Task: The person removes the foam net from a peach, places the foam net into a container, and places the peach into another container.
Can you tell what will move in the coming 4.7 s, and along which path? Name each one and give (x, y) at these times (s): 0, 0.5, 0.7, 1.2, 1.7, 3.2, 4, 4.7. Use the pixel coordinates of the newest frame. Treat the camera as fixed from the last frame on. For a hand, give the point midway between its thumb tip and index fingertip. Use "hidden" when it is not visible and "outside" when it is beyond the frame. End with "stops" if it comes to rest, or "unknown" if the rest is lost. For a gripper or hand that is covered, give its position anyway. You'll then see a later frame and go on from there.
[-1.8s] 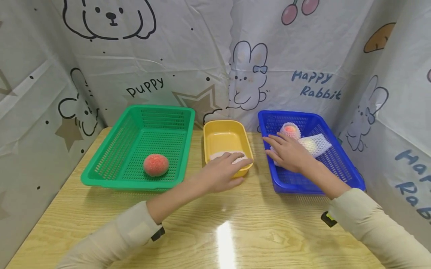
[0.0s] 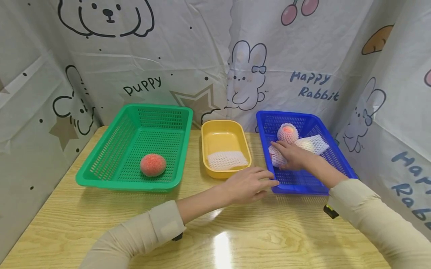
pale yellow and pink peach: (277, 156) (277, 156) (277, 156) (277, 157) (277, 157) (277, 156) (281, 151) (285, 146)
white foam net: (277, 156) (277, 156) (277, 156) (276, 157) (276, 157) (276, 156) (281, 151) (285, 146)
right hand: (269, 155) (268, 155) (268, 154) (268, 155) (268, 155) (269, 155) (276, 149) (280, 146)

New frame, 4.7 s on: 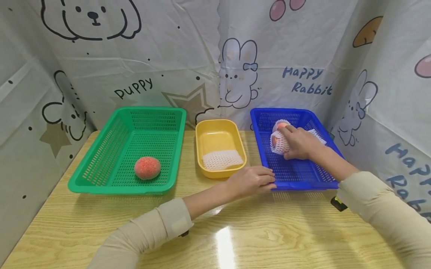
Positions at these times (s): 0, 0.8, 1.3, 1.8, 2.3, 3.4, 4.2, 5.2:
pale yellow and pink peach: (279, 143) (277, 139) (269, 137) (256, 140) (244, 147) (227, 174) (223, 181) (222, 195)
white foam net: (279, 143) (277, 139) (269, 137) (256, 140) (244, 147) (227, 174) (223, 181) (222, 195)
left hand: (268, 181) (252, 168) (235, 162) (223, 159) (216, 159) (212, 176) (209, 179) (215, 190)
right hand: (275, 142) (272, 138) (264, 138) (252, 139) (238, 147) (221, 172) (219, 179) (217, 192)

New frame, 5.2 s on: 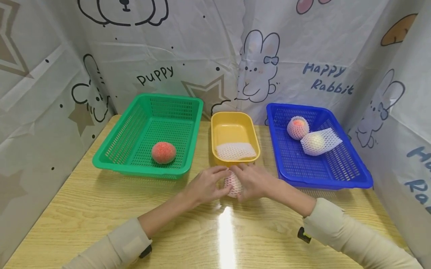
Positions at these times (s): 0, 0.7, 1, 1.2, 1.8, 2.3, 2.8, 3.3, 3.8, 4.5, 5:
left hand: (227, 178) (226, 180) (225, 180) (225, 179) (222, 176) (222, 169) (221, 165) (226, 173) (229, 177) (228, 180) (229, 172)
right hand: (228, 181) (227, 180) (227, 181) (228, 180) (232, 178) (243, 173) (249, 172) (240, 176) (231, 182) (229, 184) (233, 177)

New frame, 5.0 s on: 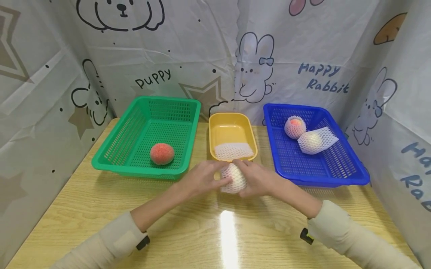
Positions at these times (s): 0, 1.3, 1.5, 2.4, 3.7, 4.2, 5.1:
pale yellow and pink peach: (233, 178) (236, 159) (236, 159) (228, 158) (208, 142) (204, 141) (190, 140)
white foam net: (233, 179) (235, 160) (235, 160) (228, 159) (222, 142) (226, 133) (224, 134)
left hand: (226, 171) (225, 161) (225, 161) (220, 160) (206, 144) (199, 143) (186, 141)
right hand: (231, 177) (233, 161) (233, 160) (224, 158) (226, 141) (230, 130) (229, 134)

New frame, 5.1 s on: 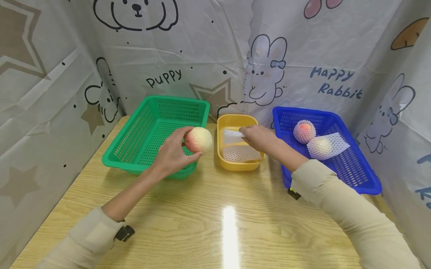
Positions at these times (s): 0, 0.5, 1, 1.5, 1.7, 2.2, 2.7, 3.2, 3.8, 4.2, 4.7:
pale yellow and pink peach: (199, 140) (194, 139) (190, 135) (178, 130) (174, 130) (165, 130) (160, 132) stops
white foam net: (233, 136) (232, 141) (232, 145) (233, 148) (232, 149) (233, 148) (233, 148) (232, 147) (247, 143) stops
left hand: (194, 141) (191, 140) (186, 136) (174, 131) (170, 130) (162, 130) (157, 132) stops
right hand: (237, 136) (237, 141) (235, 147) (234, 151) (233, 152) (233, 150) (234, 150) (231, 144) (205, 145) (197, 154) (190, 164)

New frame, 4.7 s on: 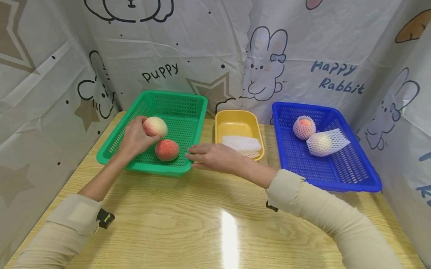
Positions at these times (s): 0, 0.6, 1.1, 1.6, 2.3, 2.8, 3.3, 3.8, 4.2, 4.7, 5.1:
pale yellow and pink peach: (155, 129) (152, 130) (153, 132) (153, 135) (151, 137) (151, 138) (151, 138) (146, 143) stops
left hand: (151, 128) (149, 129) (150, 130) (149, 133) (148, 136) (149, 136) (148, 131) (154, 127) (170, 125) (194, 126) (215, 136)
right hand: (187, 162) (186, 164) (186, 164) (186, 163) (185, 163) (186, 163) (186, 163) (194, 157) (208, 149) (225, 142) (239, 140)

